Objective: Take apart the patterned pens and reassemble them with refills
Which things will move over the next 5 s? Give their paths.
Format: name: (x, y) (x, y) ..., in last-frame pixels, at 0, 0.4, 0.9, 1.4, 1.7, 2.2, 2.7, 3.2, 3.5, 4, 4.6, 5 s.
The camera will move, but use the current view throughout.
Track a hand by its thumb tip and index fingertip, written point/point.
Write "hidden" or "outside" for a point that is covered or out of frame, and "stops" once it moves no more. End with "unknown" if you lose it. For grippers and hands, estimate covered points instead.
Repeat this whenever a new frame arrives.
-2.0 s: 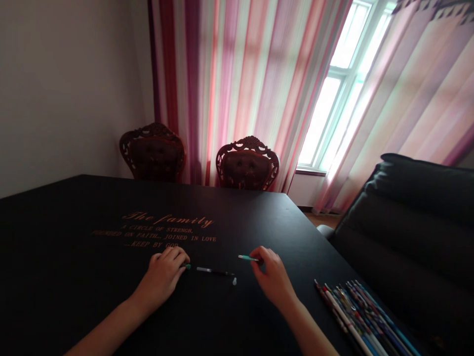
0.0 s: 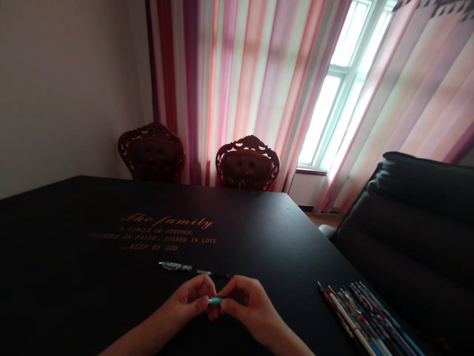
teal pen grip section: (215, 301) (215, 299) (215, 285) (207, 275) (206, 285) (206, 286) (211, 280) (213, 283) (216, 289) (217, 296) (237, 263) (242, 261)
short white pen refill: hidden hidden (224, 285) (243, 269) (245, 276) (243, 263) (225, 279) (226, 282) (224, 289) hidden hidden hidden
left hand: (213, 300)/(216, 300) (212, 295)/(216, 295) (211, 281)/(206, 286) (203, 279)/(205, 276) (204, 279)/(208, 276) (199, 285)/(205, 286) (206, 279)/(208, 282) (210, 282)/(209, 284) (212, 287)/(209, 291) (215, 292)/(213, 297) (199, 273)/(202, 274) (195, 271)/(196, 273)
right hand: (218, 304)/(220, 301) (216, 304)/(220, 299) (231, 283)/(236, 289) (252, 265)/(248, 268) (253, 261)/(253, 270) (253, 273)/(252, 273) (237, 284)/(237, 282) (237, 283)/(235, 283) (230, 293)/(229, 292) (221, 304)/(219, 293) (246, 267)/(243, 265) (253, 264)/(248, 261)

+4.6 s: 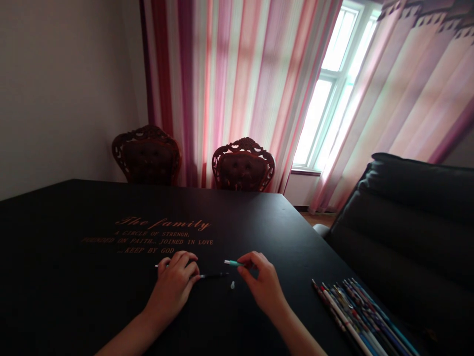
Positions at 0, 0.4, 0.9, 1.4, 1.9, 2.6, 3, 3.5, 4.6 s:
teal pen grip section: (233, 263) (238, 261) (232, 269) (231, 268) (232, 267) (219, 281) (223, 288) (218, 284) (222, 276)
teal patterned pen barrel: (159, 266) (165, 267) (172, 268) (178, 269) (189, 270) (203, 284) (205, 289) (202, 287) (194, 278)
left hand: (195, 275)/(199, 276) (191, 273)/(193, 274) (195, 277)/(197, 279) (188, 273)/(192, 258) (186, 271)/(189, 269) (197, 287)/(202, 287) (200, 291)/(204, 292) (199, 287)/(204, 287) (196, 274)/(198, 262)
right hand: (242, 267)/(239, 265) (248, 264)/(244, 261) (240, 271)/(237, 269) (239, 270)/(237, 268) (241, 269)/(238, 267) (229, 282)/(230, 281) (229, 276)/(235, 304) (226, 284)/(231, 294) (231, 276)/(233, 284)

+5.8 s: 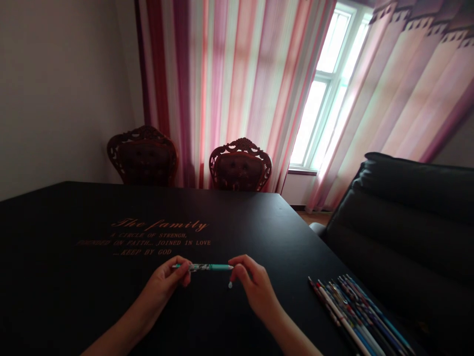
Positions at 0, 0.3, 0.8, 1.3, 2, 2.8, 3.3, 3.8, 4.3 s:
teal pen grip section: (219, 267) (215, 259) (220, 265) (220, 266) (221, 271) (402, 308) (392, 325) hidden hidden
teal patterned pen barrel: (195, 267) (191, 263) (195, 268) (196, 268) (198, 271) (372, 279) (367, 294) hidden hidden
small translucent pen tip: (230, 285) (231, 277) (232, 264) (233, 266) (231, 271) hidden hidden hidden hidden
bunch of patterned pens: (351, 314) (351, 314) (351, 314) (351, 314) (351, 314) (351, 314) (351, 314) (344, 304) (340, 298)
left hand: (191, 262)/(191, 271) (187, 260)/(186, 269) (192, 264)/(191, 273) (193, 265)/(191, 273) (197, 270)/(195, 276) (193, 267)/(195, 266) (196, 268)/(198, 268) (196, 269)/(199, 270) (197, 270)/(201, 273)
right hand: (235, 265)/(230, 269) (234, 278)/(231, 277) (234, 268)/(233, 267) (235, 268)/(234, 267) (231, 274)/(231, 271) (421, 322)/(417, 321) (409, 329)/(408, 328) (337, 317)/(350, 294) (347, 318)/(342, 282)

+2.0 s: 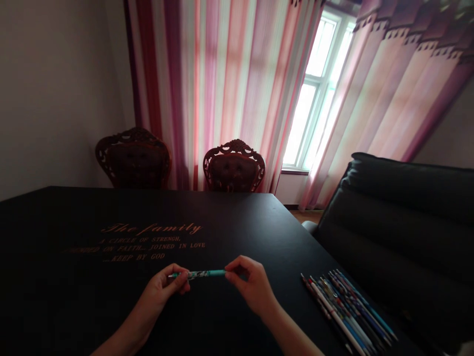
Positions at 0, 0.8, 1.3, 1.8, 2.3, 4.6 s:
teal pen grip section: (216, 273) (386, 298) (378, 315) hidden hidden hidden
teal patterned pen barrel: (193, 274) (359, 273) (355, 287) hidden hidden hidden
bunch of patterned pens: (342, 310) (342, 310) (342, 310) (334, 298) (331, 293) (203, 232)
left hand: (191, 273)/(190, 280) (188, 270)/(190, 269) (191, 271)/(192, 271) (190, 272)/(194, 273) (191, 273)/(196, 276) unknown
right hand: (225, 275)/(225, 272) (402, 310)/(400, 309) (392, 318)/(391, 317) (328, 310)/(340, 288) (337, 311)/(332, 277) (224, 270)/(227, 250)

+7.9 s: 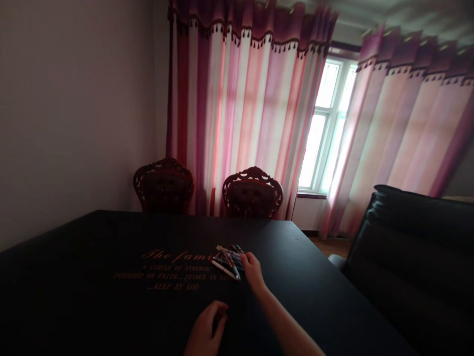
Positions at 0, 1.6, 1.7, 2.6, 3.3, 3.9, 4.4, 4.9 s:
gray patterned pen barrel: hidden (233, 317) (234, 319) (233, 317) (221, 306) (216, 304) (221, 301) (221, 306)
gray pen grip section: hidden (250, 317) (250, 321) (249, 318) (273, 302) (272, 300) (258, 313) (254, 315)
long white pen refill: hidden hidden hidden hidden (260, 308) (255, 308) (236, 311) (234, 320)
right hand: (242, 252)/(243, 264) (255, 317)/(255, 316) (256, 315)/(256, 317) (254, 317)/(251, 317) (270, 302)/(268, 301) (274, 297)/(271, 298) (266, 313)/(260, 309) (233, 286)/(229, 281)

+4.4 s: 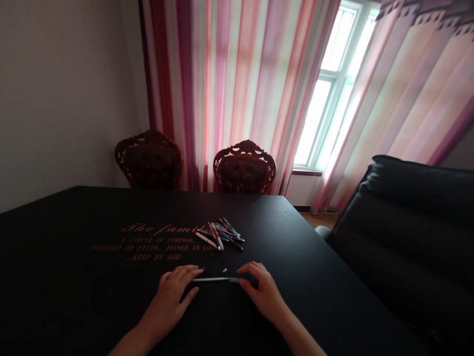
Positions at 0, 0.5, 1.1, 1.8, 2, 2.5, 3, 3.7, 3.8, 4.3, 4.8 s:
gray pen grip section: (236, 280) (232, 282) (236, 278) (242, 276) (243, 278) (240, 277) (243, 279) (247, 281) stops
long white pen refill: (210, 280) (208, 287) (208, 287) (208, 287) (208, 287) (199, 283) (196, 280) stops
small translucent pen cap: (224, 270) (224, 270) (224, 270) (224, 270) (224, 270) (224, 270) (216, 271) (203, 274) (203, 274) (198, 267) (202, 273)
left hand: (195, 287)/(204, 274) (194, 290)/(197, 293) (195, 289)/(198, 292) (196, 290)/(196, 292) (191, 279)/(194, 276) (187, 280)/(191, 279) (185, 275)/(191, 274) (192, 282)/(195, 281) (192, 283)/(196, 282) (191, 278)/(193, 277) (193, 282)/(198, 282)
right hand: (244, 280)/(239, 276) (214, 256)/(210, 251) (246, 279)/(243, 277) (249, 279)/(243, 278) (245, 281)/(240, 275) (245, 273)/(241, 270) (222, 265)/(215, 266) (211, 273)/(208, 280) (209, 275)/(205, 282) (227, 268)/(221, 271) (209, 272)/(204, 276)

